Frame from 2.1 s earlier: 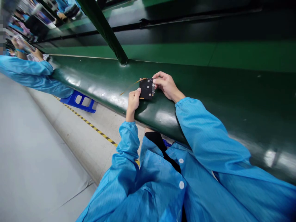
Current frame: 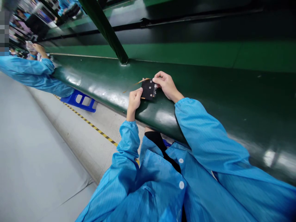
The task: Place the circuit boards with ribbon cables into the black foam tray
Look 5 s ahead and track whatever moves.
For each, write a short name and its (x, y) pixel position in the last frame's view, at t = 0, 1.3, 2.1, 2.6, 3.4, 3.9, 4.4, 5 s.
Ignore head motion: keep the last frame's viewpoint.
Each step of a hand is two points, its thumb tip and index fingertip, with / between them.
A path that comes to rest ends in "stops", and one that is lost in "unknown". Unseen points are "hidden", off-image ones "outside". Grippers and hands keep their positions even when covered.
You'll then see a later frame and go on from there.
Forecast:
left hand: (142, 87)/(137, 98) (140, 84)/(140, 99) (141, 85)/(142, 100) (138, 83)/(141, 98) (134, 86)/(142, 85) (142, 90)/(141, 90) (140, 89)/(139, 87) (138, 89)/(139, 88)
right hand: (150, 80)/(156, 80) (150, 86)/(148, 75) (149, 85)/(152, 81) (149, 86)/(151, 83) (149, 84)/(152, 81) (147, 83)/(150, 82) (147, 83)/(147, 81) (147, 85)/(147, 83)

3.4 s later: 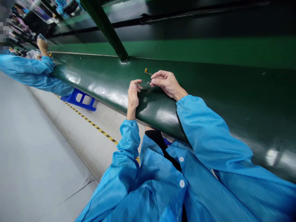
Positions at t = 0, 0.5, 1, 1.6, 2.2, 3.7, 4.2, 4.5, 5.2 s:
left hand: (134, 84)/(142, 84) (143, 89)/(141, 88) (140, 87)/(139, 85) stops

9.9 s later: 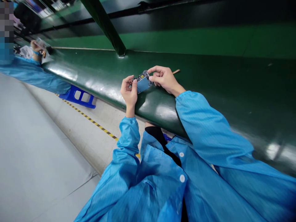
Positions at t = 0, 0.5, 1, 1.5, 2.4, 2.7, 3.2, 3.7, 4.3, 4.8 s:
circuit board with orange ribbon cable: (143, 83) (143, 83) (142, 78) (142, 77) (142, 79) (142, 79) (142, 82) (142, 81) (142, 80) (143, 79)
left hand: (134, 81)/(133, 76) (134, 81)/(134, 76) (135, 82)/(135, 81) (136, 82)/(136, 81) (135, 83)/(135, 81) (135, 82)/(135, 81) (134, 81)/(132, 79) (132, 80)/(130, 77) (134, 80)/(133, 75) (141, 82)/(136, 75)

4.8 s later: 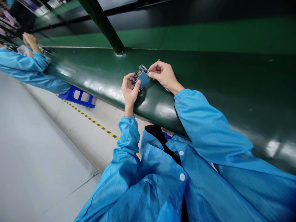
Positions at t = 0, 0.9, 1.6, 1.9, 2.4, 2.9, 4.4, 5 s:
circuit board with orange ribbon cable: (142, 78) (141, 78) (142, 78) (141, 78) (142, 79) (144, 84) (141, 83) (141, 83)
left hand: (139, 81)/(135, 74) (141, 81)/(137, 76) (142, 82)/(137, 78) (142, 82)/(138, 80) (142, 84)/(136, 75) (146, 88)/(137, 71) (142, 85)/(140, 86) (143, 85)/(140, 86)
right hand: (145, 76)/(150, 71) (145, 76)/(149, 74) (143, 77)/(150, 72) (143, 78)/(150, 74) (143, 79)/(149, 72) (143, 79)/(150, 73) (142, 77)/(150, 77) (143, 78)/(152, 78)

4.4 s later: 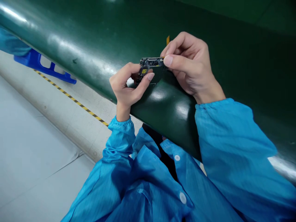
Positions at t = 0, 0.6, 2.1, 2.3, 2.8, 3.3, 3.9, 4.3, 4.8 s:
circuit board with orange ribbon cable: (150, 69) (151, 69) (151, 66) (149, 65) (149, 64) (148, 64) (147, 65) (152, 70) (144, 61)
left hand: (153, 75)/(146, 75) (153, 74)/(145, 74) (144, 72)/(136, 45) (143, 72)/(138, 48) (143, 68)/(139, 54) unknown
right hand: (161, 59)/(169, 61) (162, 63)/(172, 63) (158, 58)/(166, 54) (159, 57)/(168, 52) (167, 52)/(179, 44) (172, 48)/(183, 39) (201, 20)/outside (174, 36)/(178, 35) (169, 45)/(174, 31)

